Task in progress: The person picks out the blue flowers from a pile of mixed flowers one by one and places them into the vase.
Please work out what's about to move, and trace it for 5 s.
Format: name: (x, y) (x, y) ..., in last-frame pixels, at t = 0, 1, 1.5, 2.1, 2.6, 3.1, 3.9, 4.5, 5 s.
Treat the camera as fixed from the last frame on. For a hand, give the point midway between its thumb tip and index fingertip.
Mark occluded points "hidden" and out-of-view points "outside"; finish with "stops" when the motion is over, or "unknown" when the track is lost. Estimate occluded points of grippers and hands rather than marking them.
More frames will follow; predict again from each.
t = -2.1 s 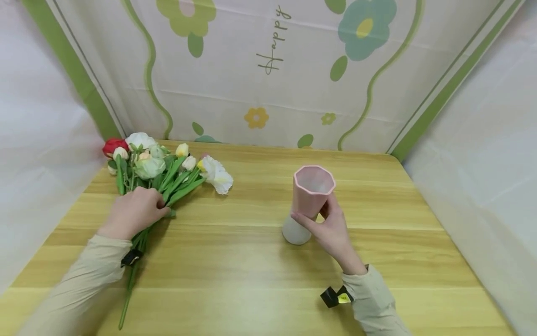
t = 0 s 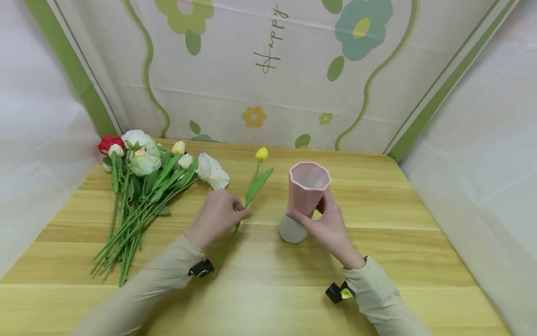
yellow tulip: (244, 211) (258, 228) (259, 230) (260, 231) (261, 231) (266, 232) stops
left hand: (247, 217) (260, 234) (262, 237) (263, 238) (263, 240) (259, 229) (147, 190) (128, 210) (126, 212)

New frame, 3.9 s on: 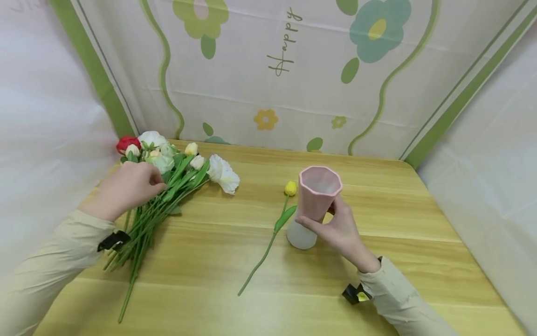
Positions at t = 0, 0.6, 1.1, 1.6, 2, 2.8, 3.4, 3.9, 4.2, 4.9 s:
cream tulip: (166, 189) (166, 189) (165, 190) (164, 190) (165, 190) (168, 183) (194, 192) (228, 198) (244, 204) (253, 212)
left hand: (159, 189) (141, 208) (138, 210) (141, 210) (137, 208) (155, 197) (193, 198) (224, 208) (240, 211) (246, 221)

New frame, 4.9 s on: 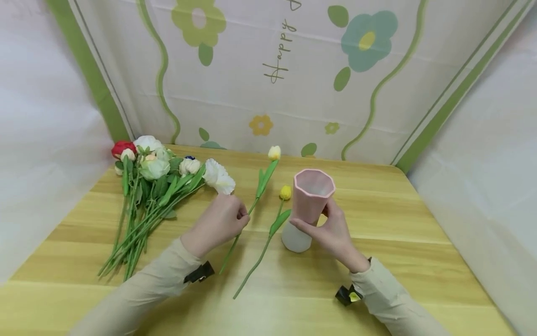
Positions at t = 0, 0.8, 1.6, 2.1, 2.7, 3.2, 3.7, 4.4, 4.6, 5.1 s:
cream tulip: (248, 214) (251, 218) (253, 230) (255, 233) (256, 234) stops
left hand: (242, 222) (243, 226) (238, 235) (245, 241) (247, 247) (253, 246) (253, 246) (255, 245) (251, 243) (219, 235)

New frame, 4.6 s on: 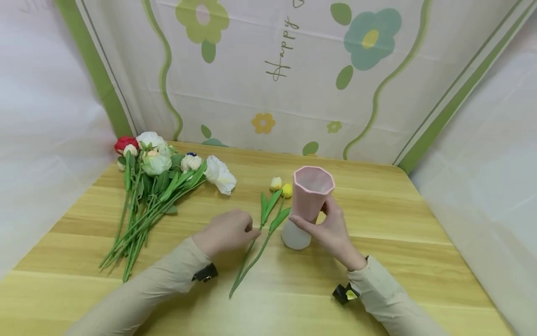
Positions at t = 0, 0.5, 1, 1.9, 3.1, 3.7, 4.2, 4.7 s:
white tulip: (162, 198) (162, 198) (162, 198) (162, 198) (162, 198) (164, 199) (165, 191) (178, 190)
left hand: (251, 240) (219, 230) (164, 207) (143, 215) (144, 211) (145, 211) (143, 200) (167, 200)

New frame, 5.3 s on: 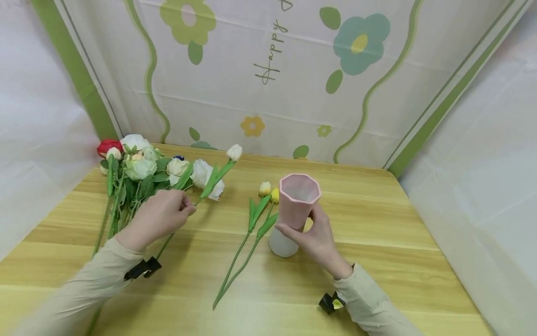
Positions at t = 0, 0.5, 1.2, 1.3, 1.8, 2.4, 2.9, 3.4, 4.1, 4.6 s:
white tulip: (194, 205) (215, 213) (217, 216) (217, 217) (222, 226) (224, 234) (225, 233) (229, 232) (231, 233) (233, 234)
left hand: (189, 213) (209, 218) (209, 222) (210, 223) (215, 229) (222, 236) (223, 237) (229, 235) (230, 236) (207, 214)

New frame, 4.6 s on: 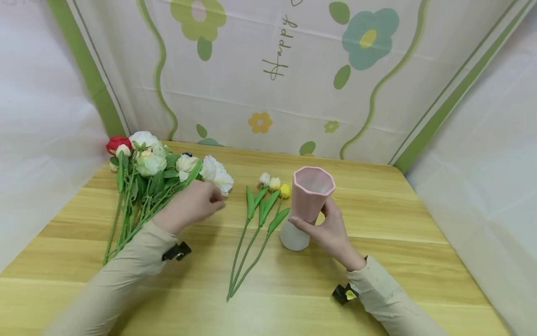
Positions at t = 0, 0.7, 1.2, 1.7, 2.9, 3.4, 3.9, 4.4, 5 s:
pink tulip: hidden (171, 197) (169, 197) (170, 197) (173, 197) (172, 182) (184, 176) (206, 183) (232, 199)
left hand: (219, 209) (159, 191) (158, 188) (160, 189) (165, 193) (160, 183) (183, 178) (207, 185) (233, 204)

